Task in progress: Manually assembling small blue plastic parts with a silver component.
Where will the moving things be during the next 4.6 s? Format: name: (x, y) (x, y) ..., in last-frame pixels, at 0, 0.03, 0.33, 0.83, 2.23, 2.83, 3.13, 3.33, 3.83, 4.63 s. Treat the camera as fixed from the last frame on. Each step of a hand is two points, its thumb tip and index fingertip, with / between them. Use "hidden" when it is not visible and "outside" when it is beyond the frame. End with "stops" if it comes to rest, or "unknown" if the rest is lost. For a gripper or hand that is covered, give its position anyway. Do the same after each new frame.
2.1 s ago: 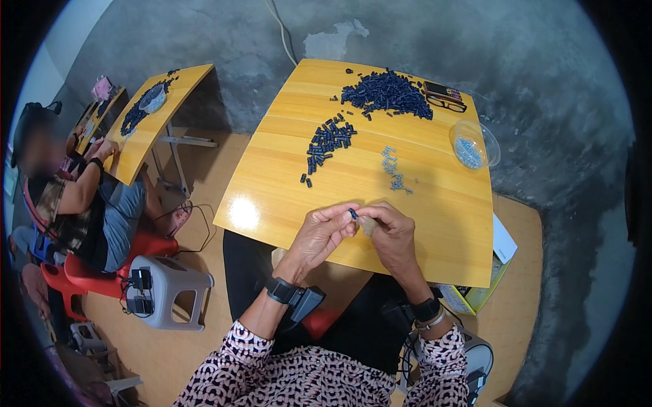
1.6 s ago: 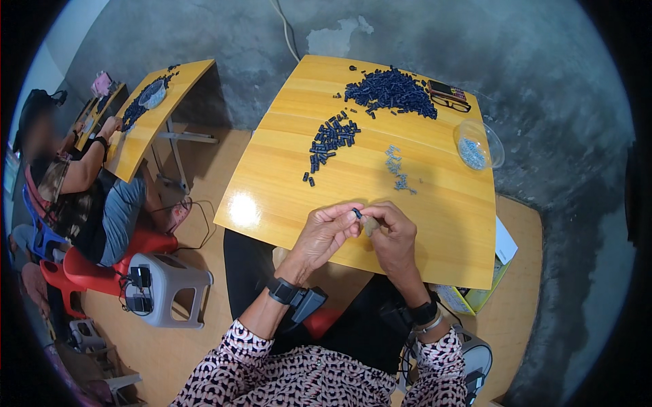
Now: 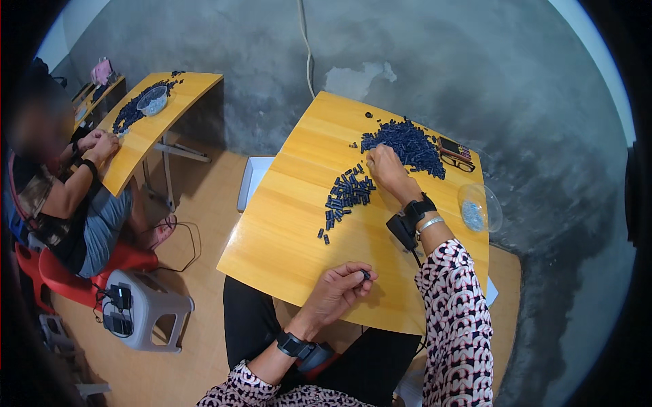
dark blue plastic shell: (366, 275) (366, 275) (365, 271) (359, 264) (360, 264) (357, 253) (359, 254) (362, 256) (366, 261) (369, 266)
small dark blue plastic insert: hidden hidden hidden hidden (372, 277) (356, 273) (359, 269) (364, 272) (372, 279) (376, 276)
left hand: (358, 275)/(368, 267) (358, 275)/(368, 267) (358, 272)/(367, 264) (354, 263)/(363, 257) (355, 265)/(364, 254) (356, 259)/(362, 250) (353, 255)/(359, 245) (357, 256)/(362, 246) (361, 262)/(366, 252) (365, 266)/(371, 257)
right hand: (373, 159)/(376, 161) (373, 158)/(375, 160) (372, 155)/(375, 158) (401, 204)/(399, 201) (373, 282)/(378, 276) (361, 276)/(363, 271) (364, 273)/(368, 267) (363, 278)/(371, 273) (370, 284)/(379, 278) (375, 281)/(379, 276)

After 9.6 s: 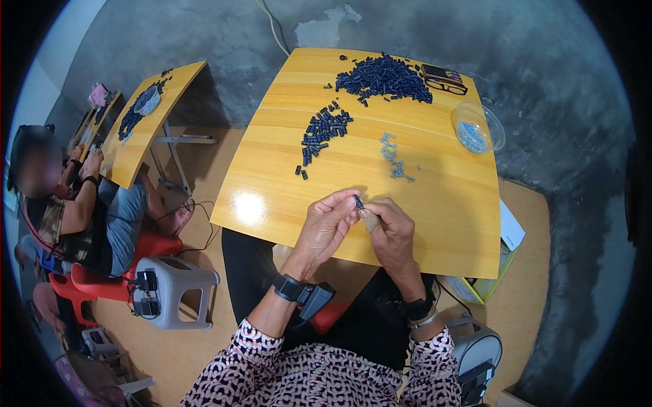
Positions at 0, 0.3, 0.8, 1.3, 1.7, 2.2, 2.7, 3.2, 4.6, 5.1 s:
dark blue plastic shell: (358, 201) (356, 202) (358, 205) (359, 208) (363, 210) (360, 215) (367, 209) stops
left hand: (350, 201)/(357, 192) (349, 200)/(359, 190) (350, 202)/(356, 194) (352, 204)/(358, 199) (355, 206)/(361, 202) (356, 208)/(363, 195) (366, 225)/(374, 193) (369, 227)/(376, 197) (368, 223)/(376, 200) (367, 217)/(375, 197)
right hand: (364, 212)/(366, 208) (360, 215)/(364, 210) (361, 217)/(369, 213) (364, 219)/(371, 212) (371, 220)/(369, 195) (365, 225)/(361, 199) (367, 222)/(371, 200) (369, 227)/(373, 202) (371, 223)/(371, 202) (369, 220)/(372, 201)

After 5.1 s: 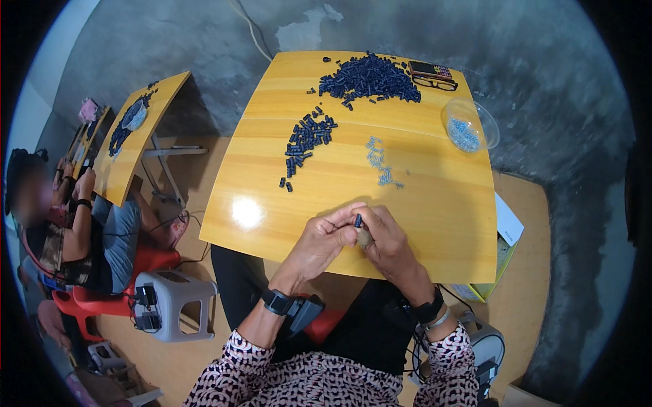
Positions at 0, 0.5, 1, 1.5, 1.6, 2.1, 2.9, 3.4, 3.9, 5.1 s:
dark blue plastic shell: (358, 221) (399, 215) hidden hidden hidden hidden hidden hidden hidden hidden
dark blue plastic shell: hidden hidden hidden hidden hidden hidden hidden (342, 191) (333, 208) (333, 211)
left hand: (356, 228)/(363, 206) (330, 203)/(359, 199) (331, 206)/(350, 195) (333, 209)/(352, 198) (332, 209)/(351, 198) (334, 207)/(350, 199) (335, 209)/(351, 200) (331, 204)/(337, 188) (328, 210)/(334, 202) (329, 212)/(335, 206)
right hand: (358, 231)/(359, 212) (399, 218)/(402, 204) (504, 251)/(509, 241) (530, 241)/(534, 231) (539, 226)/(542, 214) (362, 125)/(359, 125) (348, 127)/(347, 127) (354, 194)/(344, 171) (375, 205)/(372, 194) (411, 167)/(408, 168)

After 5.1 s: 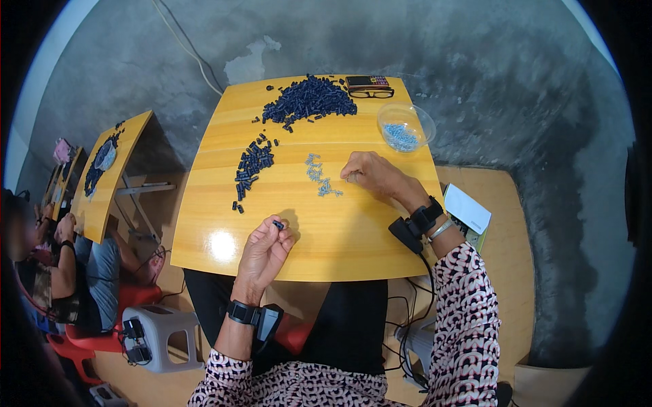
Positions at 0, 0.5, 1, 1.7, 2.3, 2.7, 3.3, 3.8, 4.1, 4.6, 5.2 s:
right hand: (351, 175)/(350, 177) (352, 177)/(353, 176) (310, 223)/(307, 218) (299, 229)/(298, 224) (299, 226)/(301, 221) (297, 223)/(295, 219) (297, 224)/(291, 219) (291, 223)/(287, 218) (293, 225)/(290, 218) stops

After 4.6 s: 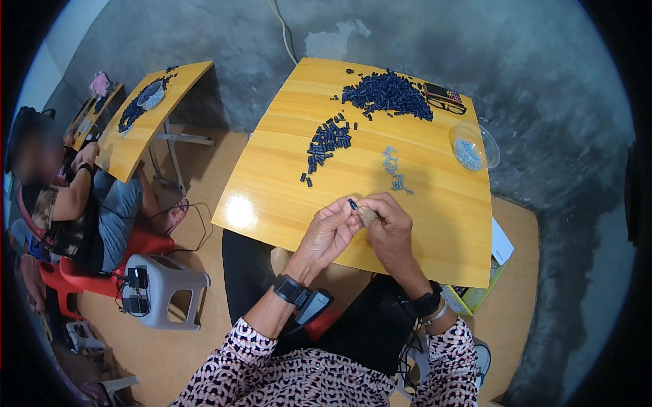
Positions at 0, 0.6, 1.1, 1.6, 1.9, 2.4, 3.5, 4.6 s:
right hand: (364, 212)/(362, 204) (365, 210)/(366, 204) (376, 184)/(377, 179) (379, 115)/(380, 118) (369, 114)/(369, 113) (372, 122)/(372, 121) (376, 211)/(372, 205) (374, 225)/(379, 217)

